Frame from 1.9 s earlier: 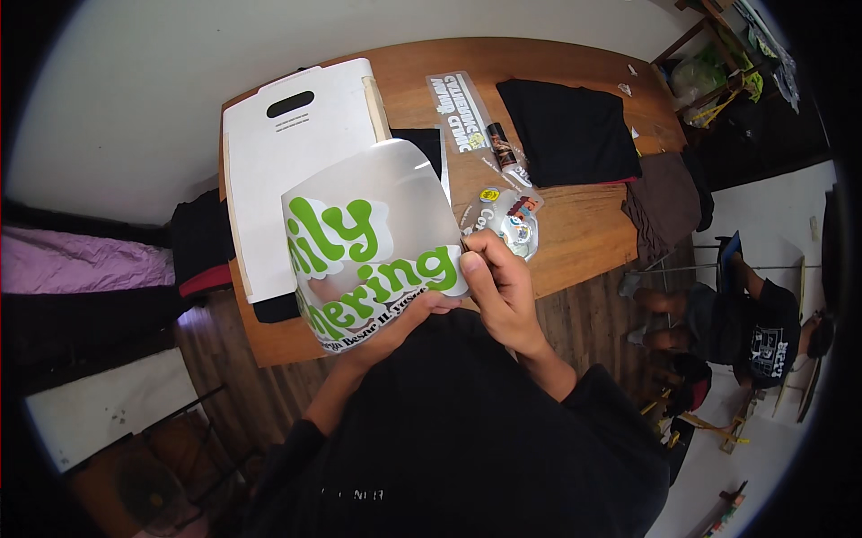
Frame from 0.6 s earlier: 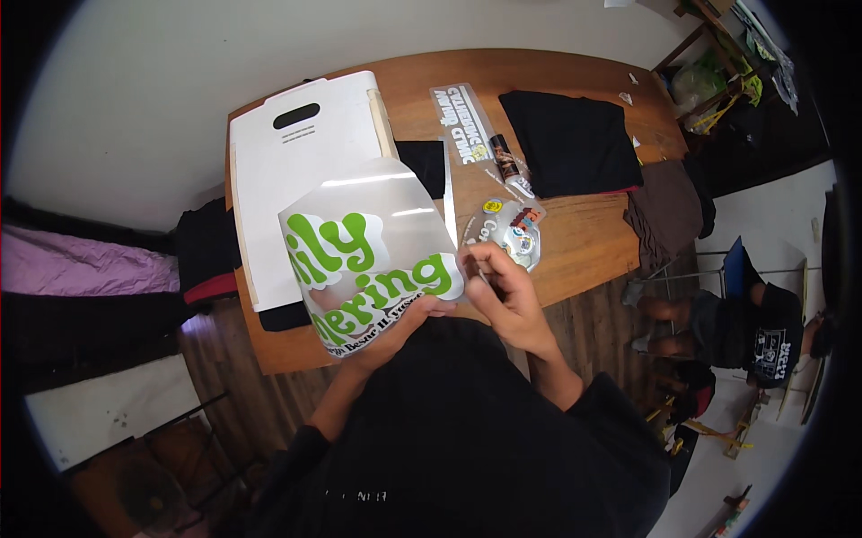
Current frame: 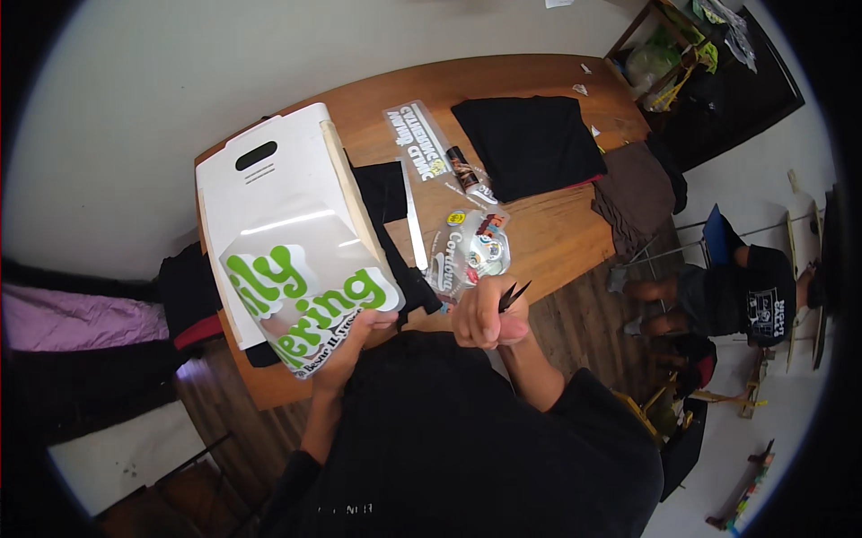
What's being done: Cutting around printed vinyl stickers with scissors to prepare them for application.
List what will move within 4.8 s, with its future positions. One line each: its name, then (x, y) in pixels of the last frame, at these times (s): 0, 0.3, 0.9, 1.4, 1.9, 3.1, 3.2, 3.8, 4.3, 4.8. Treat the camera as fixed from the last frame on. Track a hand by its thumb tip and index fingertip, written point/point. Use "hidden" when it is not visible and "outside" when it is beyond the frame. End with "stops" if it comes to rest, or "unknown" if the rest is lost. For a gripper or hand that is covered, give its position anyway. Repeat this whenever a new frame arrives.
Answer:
clear transfer sheet with green lettering: (308, 288) (310, 290) (320, 285) (324, 279) (327, 280) (306, 297) stops
small black thread snips: (509, 300) (508, 307) (489, 299) (485, 291) (442, 265) (425, 293) (428, 300) (427, 293) (424, 290) (417, 297)
left hand: (360, 311)/(369, 295) (362, 307)/(371, 297) (370, 307)/(380, 295) (373, 304)/(380, 290) (380, 306)/(387, 287) (371, 321)/(381, 301) (370, 322)/(380, 302) unknown
right hand: (523, 323)/(485, 328) (519, 337)/(485, 338) (464, 311)/(453, 316) (457, 296)/(446, 300) (446, 274)/(421, 245) (428, 298)/(407, 292) (424, 297)/(403, 292) (426, 284)/(407, 298) (423, 285)/(400, 282) (413, 305)/(399, 284)

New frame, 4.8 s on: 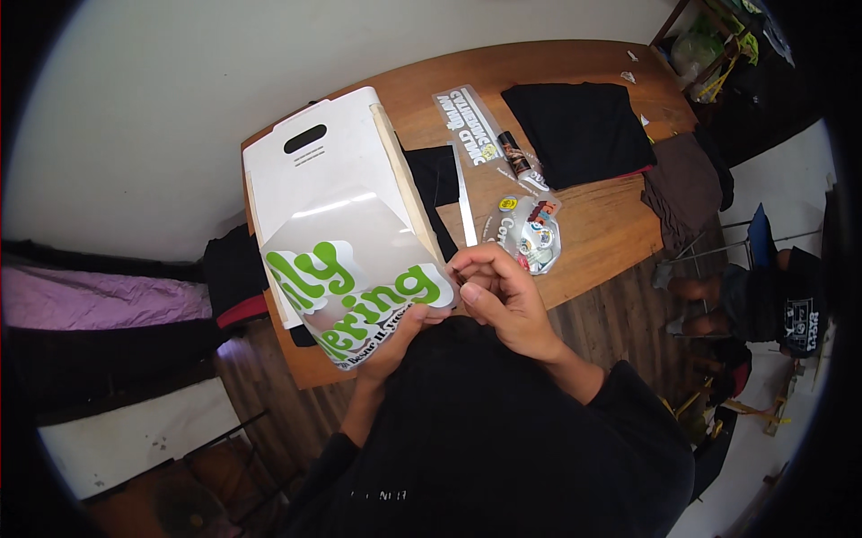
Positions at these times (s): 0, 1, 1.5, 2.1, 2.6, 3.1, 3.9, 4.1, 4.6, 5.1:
clear transfer sheet with green lettering: (354, 278) (366, 284) (367, 285) (369, 289) (380, 286) (388, 282) stops
small black thread snips: (466, 281) (466, 278) (465, 277) (467, 277) (473, 273) (479, 268) stops
left hand: (414, 304)/(423, 280) (427, 312)/(439, 290) (428, 312)/(440, 292) (433, 319)/(447, 298) (439, 317)/(453, 296) (445, 313)/(457, 294) stops
right hand: (461, 290)/(448, 268) (458, 280)/(452, 268) (457, 280)/(456, 271) (460, 281)/(457, 271) (465, 276)/(462, 265) (469, 272)/(469, 261) stops

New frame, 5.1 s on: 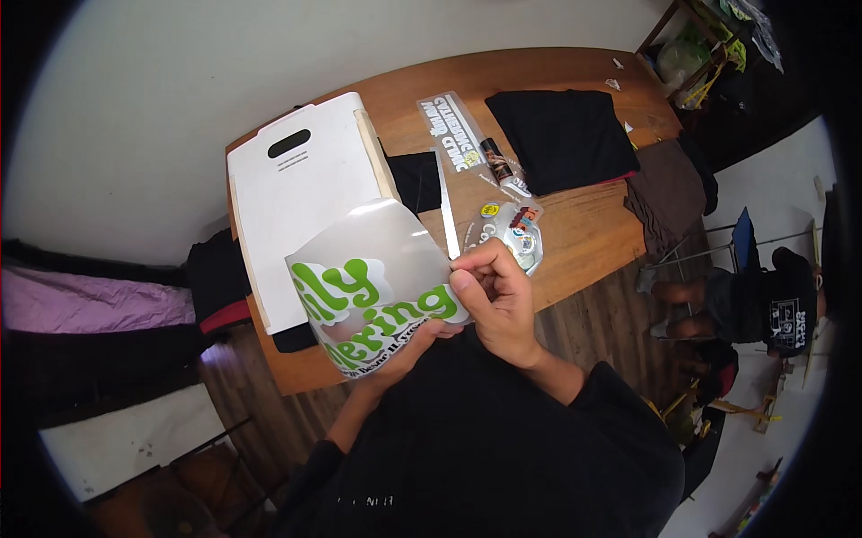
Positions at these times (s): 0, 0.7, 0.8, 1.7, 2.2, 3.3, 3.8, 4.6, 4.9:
small black thread snips: (461, 270) (462, 270) (461, 270) (467, 281) (470, 292) (465, 280) (498, 285) (482, 289) (479, 290)
right hand: (451, 273)/(451, 262) (452, 272)/(453, 262) (451, 272)/(452, 263) (462, 291)/(451, 263) (446, 295)/(444, 275) (449, 283)/(447, 269) (500, 279)/(485, 256) (467, 295)/(446, 248) (461, 290)/(443, 261)

